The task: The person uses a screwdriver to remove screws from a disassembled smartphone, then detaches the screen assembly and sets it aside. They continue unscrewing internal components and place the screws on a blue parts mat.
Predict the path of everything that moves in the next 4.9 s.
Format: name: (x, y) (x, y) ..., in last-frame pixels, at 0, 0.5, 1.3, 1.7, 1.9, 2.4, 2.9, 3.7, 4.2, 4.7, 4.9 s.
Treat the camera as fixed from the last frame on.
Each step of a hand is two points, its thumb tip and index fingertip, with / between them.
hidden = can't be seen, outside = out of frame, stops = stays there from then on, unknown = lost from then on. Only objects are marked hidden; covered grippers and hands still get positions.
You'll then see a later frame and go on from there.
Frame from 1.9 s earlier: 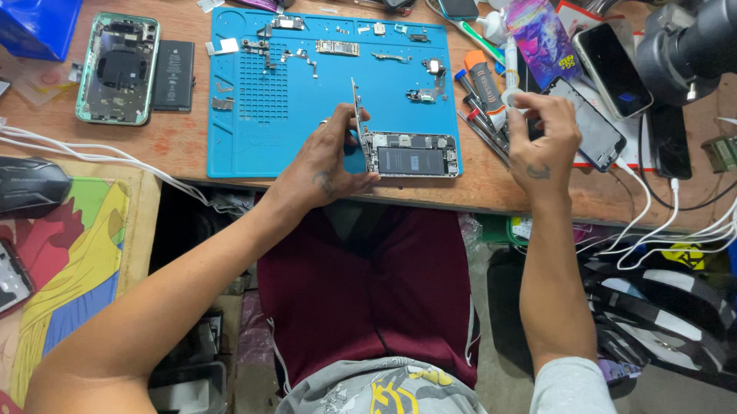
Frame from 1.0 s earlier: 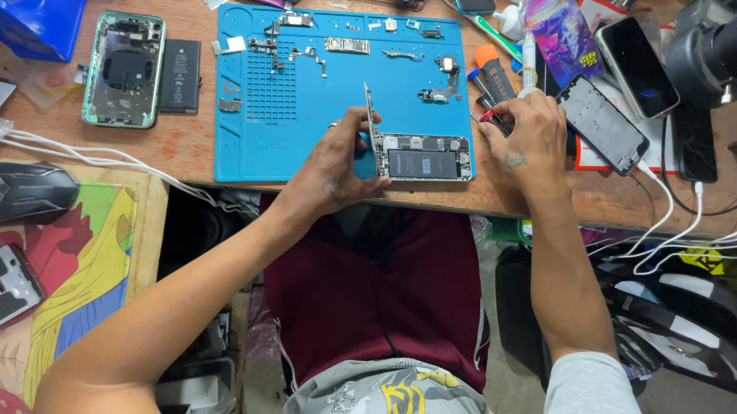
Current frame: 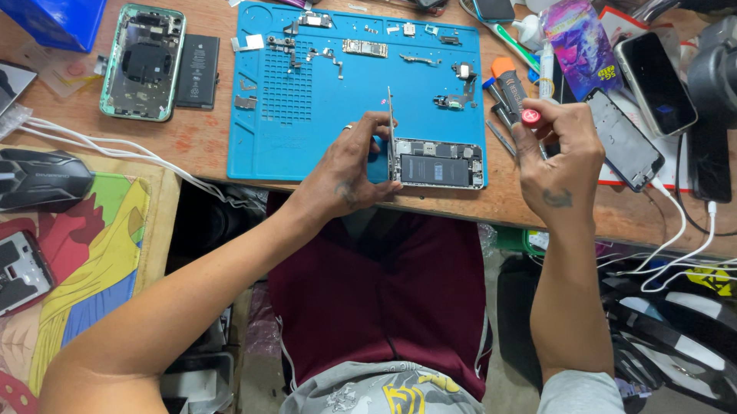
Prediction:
red-capped precision screwdriver: (533, 124) (529, 152) (531, 154) (529, 154) (527, 154) (530, 151) (514, 131) (412, 106) (409, 109) (400, 122) (399, 124)
opened smartphone with white screen assembly: (423, 159) (422, 160) (421, 161) (422, 161) (422, 162) (422, 161) (421, 163) (405, 157) stops
right hand: (514, 128)/(528, 108) (539, 144)/(559, 126) (510, 159)/(576, 136) (511, 159)/(573, 135) (511, 160)/(572, 136) (511, 161)/(578, 134) (499, 141)/(593, 116) (413, 141)/(461, 90) (411, 142)/(456, 95) (404, 153)/(447, 110) (404, 155)/(444, 111)

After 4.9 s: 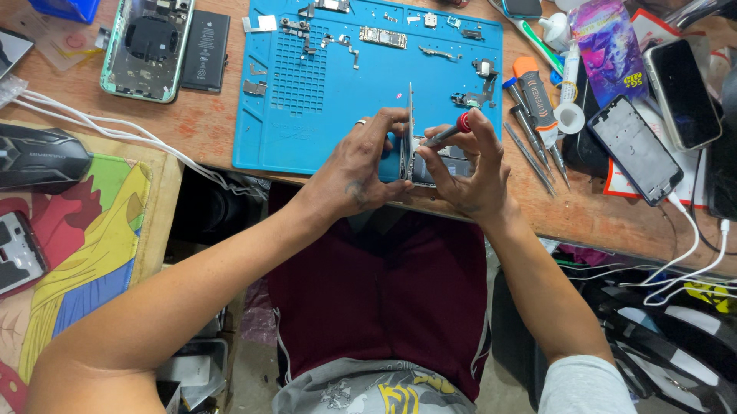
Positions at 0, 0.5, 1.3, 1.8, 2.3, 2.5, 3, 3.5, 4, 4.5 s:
right hand: (422, 152)/(474, 112) (419, 150)/(463, 110) (422, 156)/(462, 123) (422, 156)/(466, 121) (423, 155)/(464, 126) (431, 153)/(467, 120) (426, 158)/(460, 126) stops

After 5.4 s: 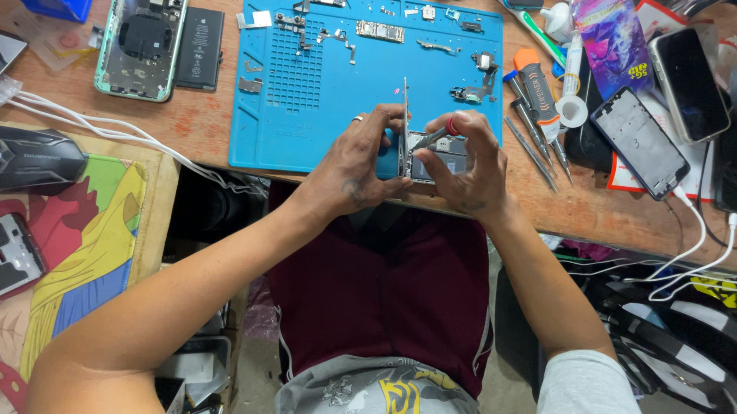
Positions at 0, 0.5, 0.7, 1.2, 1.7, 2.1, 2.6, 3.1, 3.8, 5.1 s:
red-capped precision screwdriver: (433, 137) (449, 123) (456, 101) (446, 109) (445, 110) (444, 111) (438, 115) (439, 121) (436, 126) (440, 129)
right hand: (420, 158)/(457, 121) (432, 140)/(479, 97) (440, 115)/(492, 68) (430, 123)/(470, 79) (428, 124)/(469, 80) (426, 124)/(469, 81) (426, 128)/(454, 87) (427, 136)/(458, 97) (426, 137)/(453, 105) (433, 132)/(467, 101)

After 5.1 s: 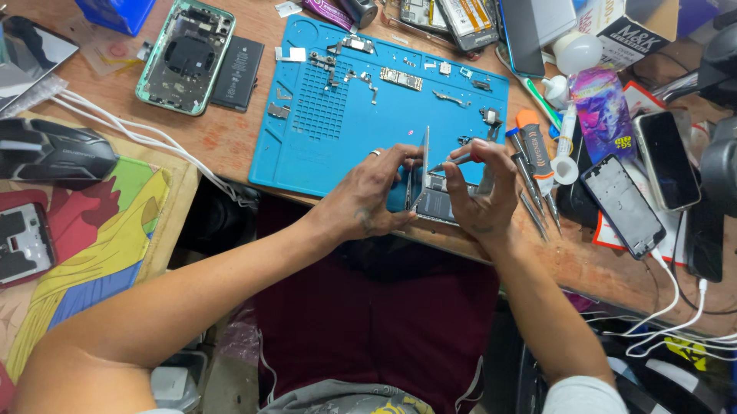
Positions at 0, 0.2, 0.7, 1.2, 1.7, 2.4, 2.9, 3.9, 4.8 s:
red-capped precision screwdriver: (451, 163) (447, 154) (450, 152) (453, 153) (464, 152) stops
right hand: (444, 166)/(478, 142) (438, 163)/(457, 137) (433, 166)/(464, 134) (436, 168)/(466, 128) (453, 154)/(475, 119) (445, 156)/(476, 118) stops

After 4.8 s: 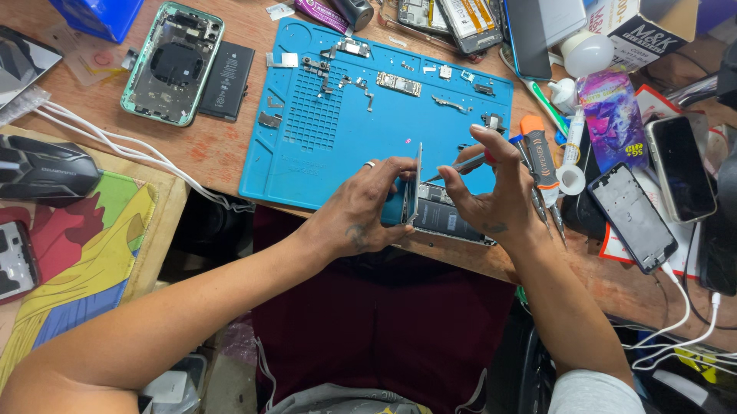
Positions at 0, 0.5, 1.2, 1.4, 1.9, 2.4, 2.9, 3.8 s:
red-capped precision screwdriver: (462, 166) (466, 164) (487, 137) (475, 122) (397, 110) (388, 124) (381, 134) (365, 130)
left hand: (415, 236)/(421, 169) (413, 232)/(420, 167) (415, 230)/(418, 170) (411, 228)/(418, 167) (408, 229)/(407, 161) stops
right hand: (439, 169)/(476, 131) (450, 169)/(481, 126) (468, 142)/(516, 101) (464, 125)/(503, 95) (402, 109)/(419, 92) (391, 126)/(408, 117) (389, 144)/(374, 129) (367, 138)/(338, 128)

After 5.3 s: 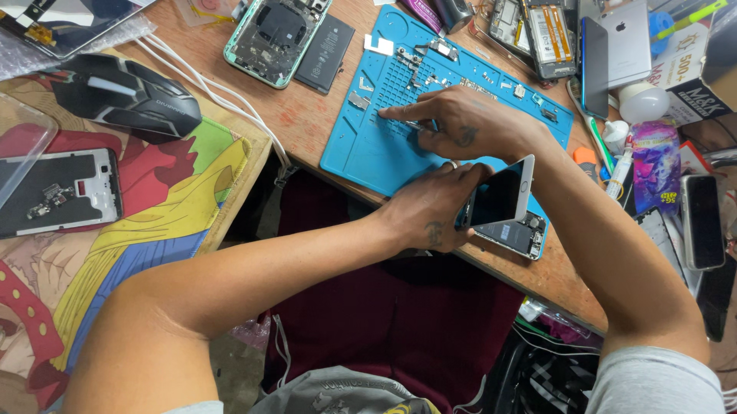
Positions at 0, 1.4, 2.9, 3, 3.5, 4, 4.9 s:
red-capped precision screwdriver: (419, 127) (569, 176) (533, 185) (532, 186) (533, 188) (531, 188) (538, 180)
left hand: (469, 234)/(484, 171) (468, 239)/(492, 182) stops
right hand: (429, 138)/(381, 112) (574, 189)/(573, 174) (517, 184)/(536, 174) (518, 185)/(536, 175) (513, 186)/(539, 172) (520, 208)/(536, 176) (508, 189)/(548, 150)

